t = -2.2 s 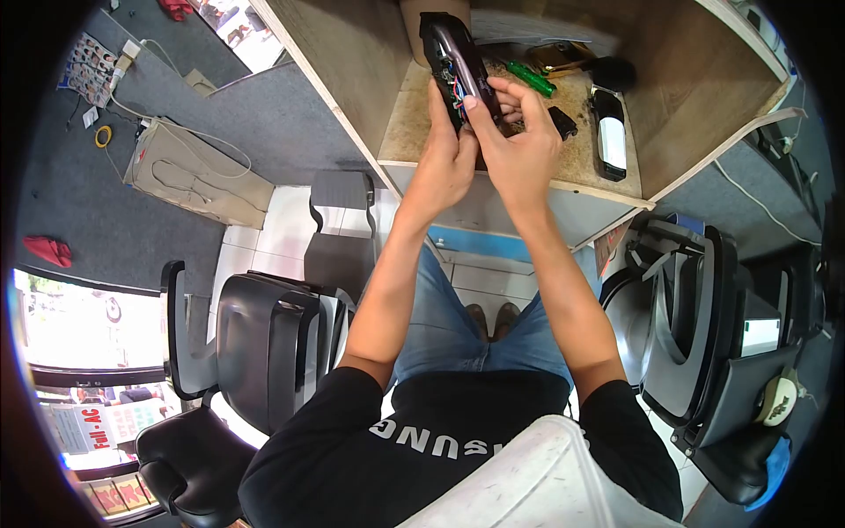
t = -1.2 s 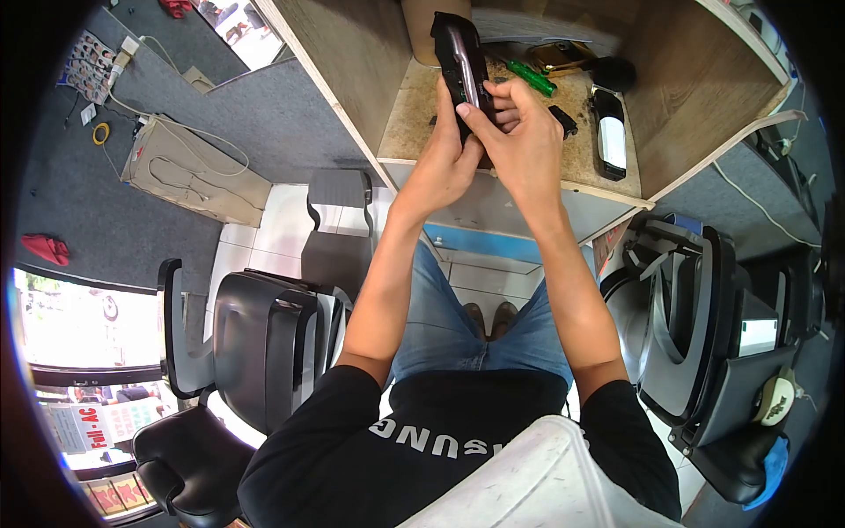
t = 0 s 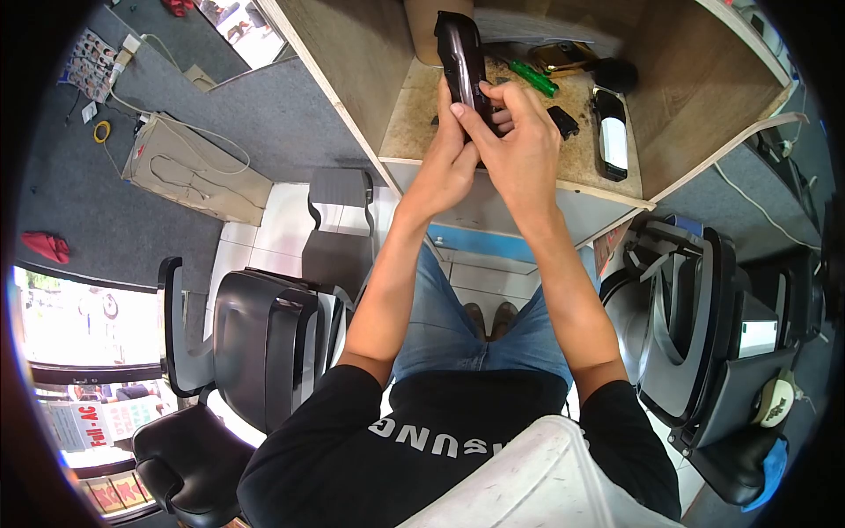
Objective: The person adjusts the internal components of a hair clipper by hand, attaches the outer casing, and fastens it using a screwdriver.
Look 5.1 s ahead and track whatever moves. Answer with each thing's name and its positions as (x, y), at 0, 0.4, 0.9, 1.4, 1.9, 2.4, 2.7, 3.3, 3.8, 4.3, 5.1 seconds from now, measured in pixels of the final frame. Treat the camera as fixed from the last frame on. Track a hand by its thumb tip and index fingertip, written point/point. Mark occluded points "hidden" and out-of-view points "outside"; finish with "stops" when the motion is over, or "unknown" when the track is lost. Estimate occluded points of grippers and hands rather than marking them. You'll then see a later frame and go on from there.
dark maroon hair clipper: (463, 77) (468, 77) (507, 165) (508, 195) (474, 211) (434, 84) (438, 90) (442, 93) (462, 97) (468, 102) (464, 96)
left hand: (472, 136)/(448, 66) (470, 117)/(457, 80) (498, 220)/(497, 181) (509, 254)/(491, 192) (493, 253)/(499, 231) (456, 75)/(464, 76) (454, 81)/(470, 82) (430, 67)/(466, 86) (455, 83)/(483, 98) (474, 92)/(481, 102) (466, 83)/(476, 102)
right hand: (462, 107)/(486, 94) (485, 95)/(488, 91) (513, 145)/(496, 134) (527, 175)/(505, 165) (464, 186)/(474, 189) (543, 105)/(539, 97) (533, 107)/(530, 101) (466, 120)/(472, 116) (498, 51)/(507, 52) (494, 55)/(509, 52) (492, 50)/(501, 52)

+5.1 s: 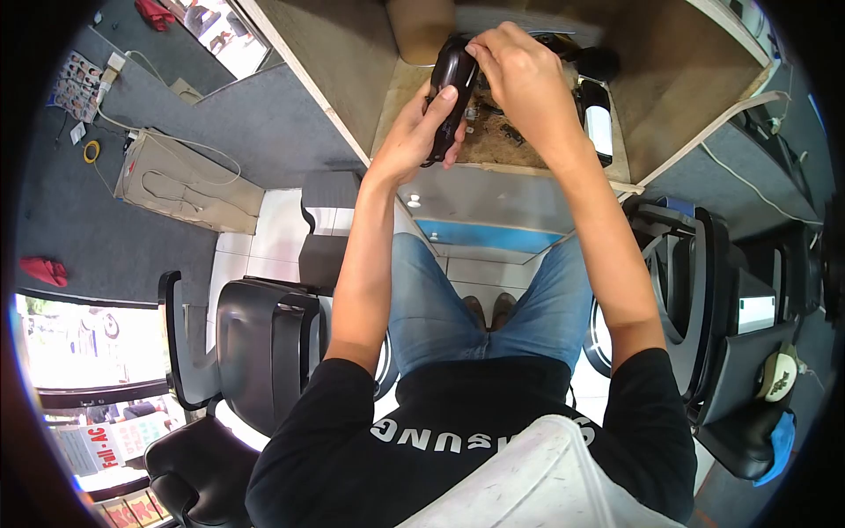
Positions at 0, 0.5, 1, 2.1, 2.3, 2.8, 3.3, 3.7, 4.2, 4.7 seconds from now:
dark maroon hair clipper: (450, 95) (451, 94) (441, 93) (459, 93) (459, 93) (460, 92) (460, 92) (466, 93) stops
green-handled screwdriver: hidden hidden (506, 63) (580, 111) (578, 111) (573, 110) (574, 109) (583, 108) (588, 98) (589, 91)
left hand: (451, 83)/(462, 100) (453, 86)/(463, 97) (441, 75)/(455, 82) (478, 108)/(468, 83) (480, 108)/(467, 83) (480, 108)/(467, 83) (480, 108)/(467, 84) (487, 114)/(473, 84) (492, 118)/(475, 81) (493, 117)/(479, 87)
right hand: (475, 49)/(483, 50) (461, 38)/(487, 60) (530, 68)/(539, 66) (605, 141)/(610, 123) (605, 142)/(609, 122) (600, 140)/(604, 121) (602, 139)/(605, 120) (613, 134)/(615, 115) (610, 122)/(633, 111) (617, 112)/(642, 96)

